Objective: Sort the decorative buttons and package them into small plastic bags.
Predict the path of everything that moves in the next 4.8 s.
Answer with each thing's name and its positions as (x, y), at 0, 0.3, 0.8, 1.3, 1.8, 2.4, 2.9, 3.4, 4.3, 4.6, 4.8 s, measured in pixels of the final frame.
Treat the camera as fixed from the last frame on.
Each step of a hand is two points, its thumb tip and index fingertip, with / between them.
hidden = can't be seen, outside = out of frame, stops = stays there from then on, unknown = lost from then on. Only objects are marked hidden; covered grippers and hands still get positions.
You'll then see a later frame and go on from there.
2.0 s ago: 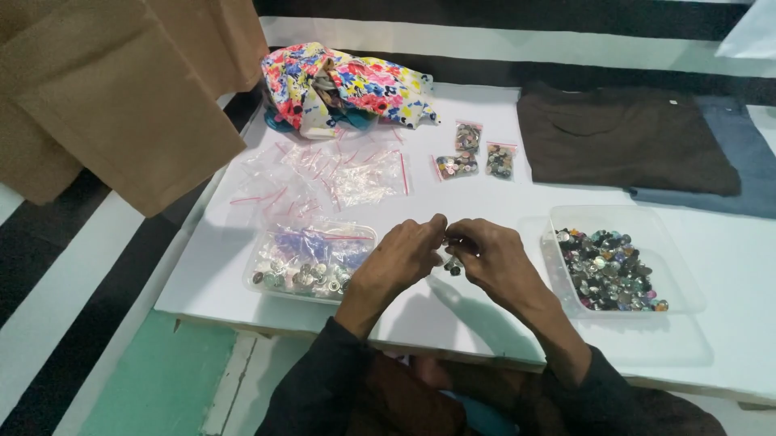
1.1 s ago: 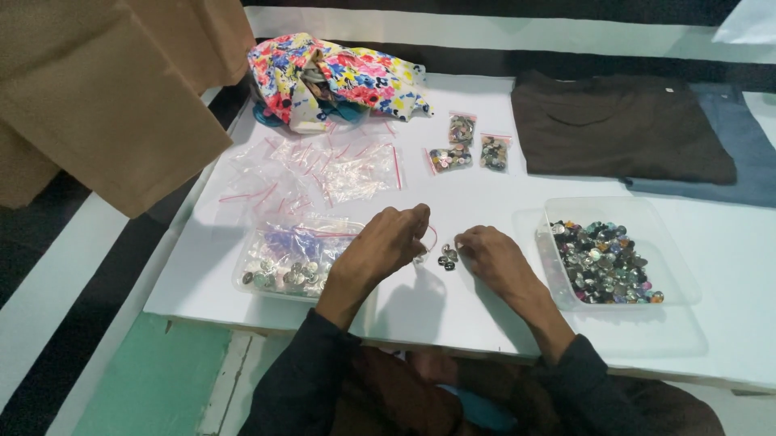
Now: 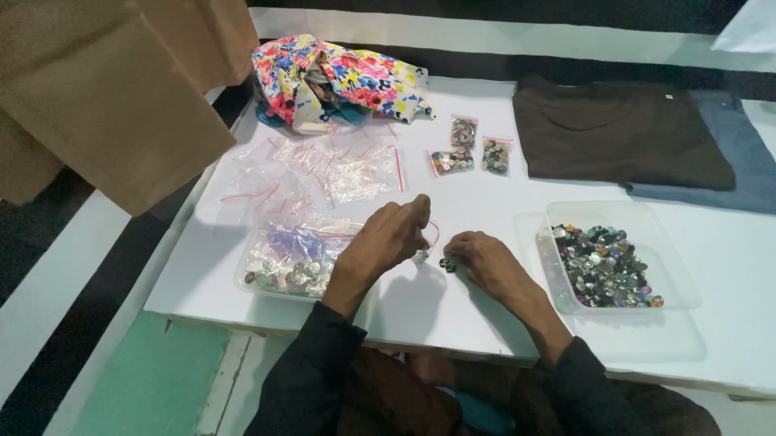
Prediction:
small clear zip bag with red seal: (426, 242) (428, 242) (427, 239) (426, 236) (429, 240) (442, 239) (445, 246) (439, 230) (437, 232) (443, 246) (450, 225)
bunch of grey metallic buttons: (449, 253) (464, 232) hidden hidden hidden hidden hidden hidden hidden hidden hidden
left hand: (420, 244)/(425, 221) (423, 245)/(428, 219) (419, 243)/(423, 214) (416, 243)/(422, 213) (423, 241)/(427, 212) (445, 245)/(439, 211) (445, 236)/(437, 228) (439, 216)/(438, 214) (434, 209)/(432, 206) (445, 225)/(442, 218) (452, 245)/(433, 207)
right hand: (462, 261)/(447, 251) (471, 239)/(461, 227) (456, 232)/(447, 219) (458, 258)/(449, 247) (439, 228)/(430, 213) (460, 243)/(452, 197) (458, 233)/(450, 226) (446, 246)/(453, 210) (448, 238)/(443, 230) (440, 232)/(437, 230) (454, 213)/(452, 213)

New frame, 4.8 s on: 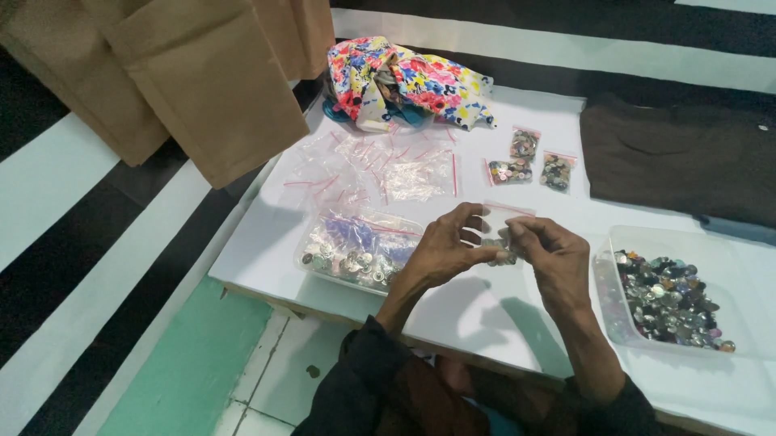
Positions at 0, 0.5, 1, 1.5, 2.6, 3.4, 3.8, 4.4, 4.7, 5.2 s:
small clear zip bag with red seal: (504, 235) (491, 236) (370, 251) (354, 260) (348, 262) (346, 263) (348, 262) (355, 253) stops
left hand: (505, 256)/(488, 216) (478, 263)/(461, 240) (348, 271)/(330, 256) (358, 297)/(344, 277) (355, 307)/(348, 284) (361, 308)/(352, 284) (362, 307)/(355, 285) (448, 332)/(449, 314) (626, 308)/(649, 297) (623, 274)/(631, 271)
right hand: (511, 224)/(508, 224) (513, 221)/(512, 219) (382, 229)/(384, 236) (360, 245)/(369, 225) (355, 266)/(352, 243) (359, 260)/(358, 238) (363, 260)/(364, 243) (467, 246)/(474, 217) (663, 261)/(653, 248) (664, 283)/(668, 280)

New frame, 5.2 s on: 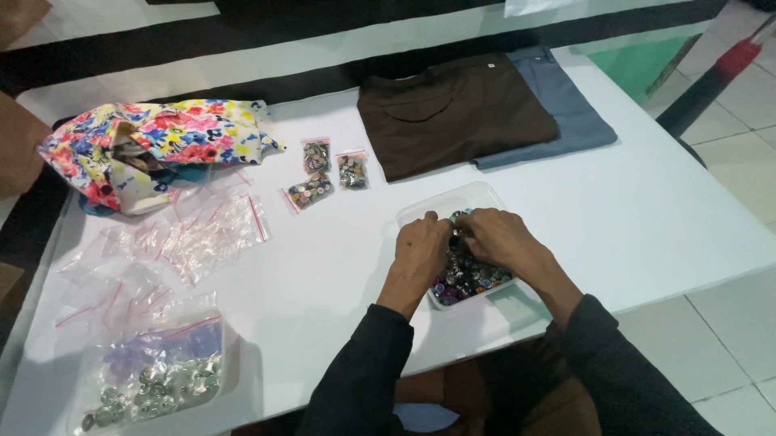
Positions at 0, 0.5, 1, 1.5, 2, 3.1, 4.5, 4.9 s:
left hand: (435, 242)/(440, 235) (427, 246)/(434, 236) (432, 245)/(439, 226) (439, 224)/(447, 206) (433, 215)/(444, 185) (421, 206)/(435, 189) stops
right hand: (463, 237)/(467, 230) (463, 246)/(456, 232) (469, 240)/(465, 239) (473, 210)/(463, 200) (485, 231)/(476, 230) (477, 214)/(473, 212) (480, 222)/(475, 223) (452, 224)/(447, 219)

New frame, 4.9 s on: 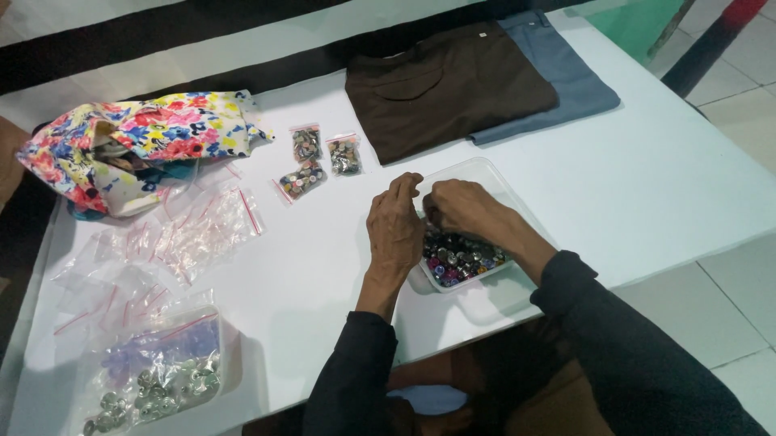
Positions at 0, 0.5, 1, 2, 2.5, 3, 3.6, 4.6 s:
dark round button: hidden hidden hidden hidden hidden hidden (466, 197) (365, 259)
left hand: (407, 200)/(422, 181) (421, 199)/(429, 181) (428, 206)/(440, 187) (428, 218)/(445, 200) (434, 220)/(443, 203) (443, 218)/(447, 206) (445, 207)/(451, 197) (329, 279)/(329, 274)
right hand: (441, 215)/(435, 210) (451, 211)/(441, 208) (455, 203)/(445, 199) (484, 194)/(479, 193) (475, 208)/(475, 212) (454, 204)/(453, 215) (453, 196)/(447, 196) (345, 275)/(341, 267)

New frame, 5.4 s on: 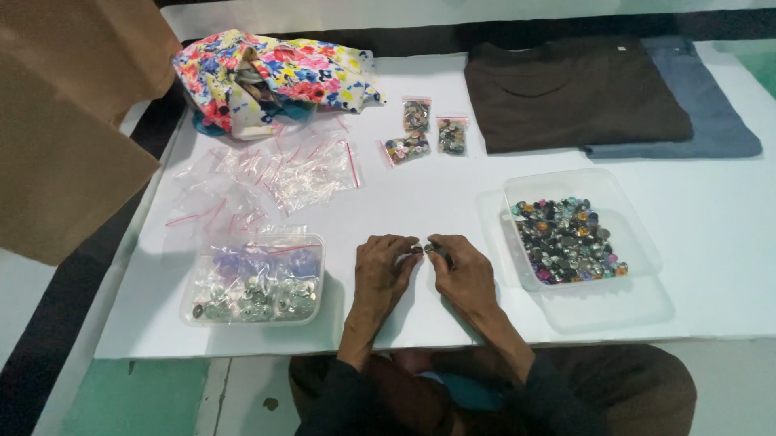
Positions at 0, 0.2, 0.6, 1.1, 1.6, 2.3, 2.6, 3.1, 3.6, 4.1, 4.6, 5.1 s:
left hand: (417, 254)/(418, 243) (423, 259)/(412, 237) (511, 234)/(519, 218) (550, 228)/(579, 203) (547, 226)/(575, 211) (546, 220)/(567, 210) (543, 230)/(565, 208) (541, 227)/(571, 202) (541, 225)/(573, 203) (545, 222)/(574, 208) (556, 226)/(575, 211) (556, 225)/(576, 206)
right hand: (432, 252)/(432, 239) (435, 252)/(443, 225) (601, 216)/(593, 215) (584, 201)/(569, 197) (630, 221)/(607, 220) (615, 222)/(601, 218) (597, 236)/(591, 224) (589, 238)/(581, 229) (626, 259)/(609, 256) (650, 198)/(631, 189) (606, 210)/(594, 199) (609, 207)/(591, 198)

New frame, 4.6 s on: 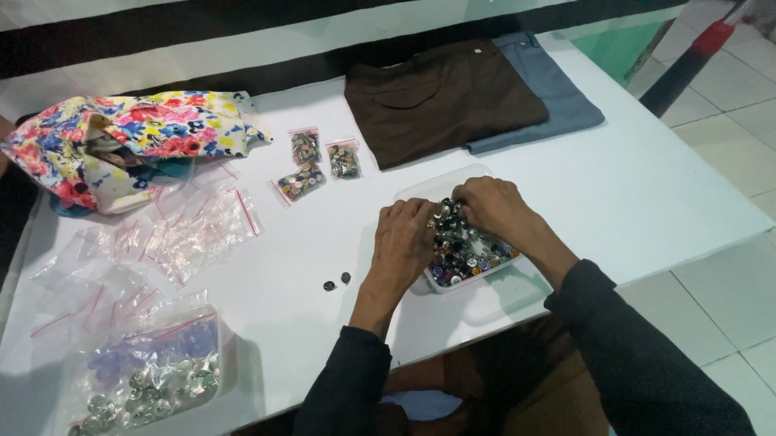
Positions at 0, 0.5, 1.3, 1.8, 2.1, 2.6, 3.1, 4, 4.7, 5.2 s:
right hand: (466, 206)/(456, 198) (458, 206)/(446, 200) (462, 223)/(461, 211) (461, 208)/(452, 203) (459, 199)/(449, 192) (472, 216)/(459, 216) (461, 216)/(459, 214) (481, 216)/(473, 208) (465, 198)/(453, 190) (454, 206)/(444, 202)

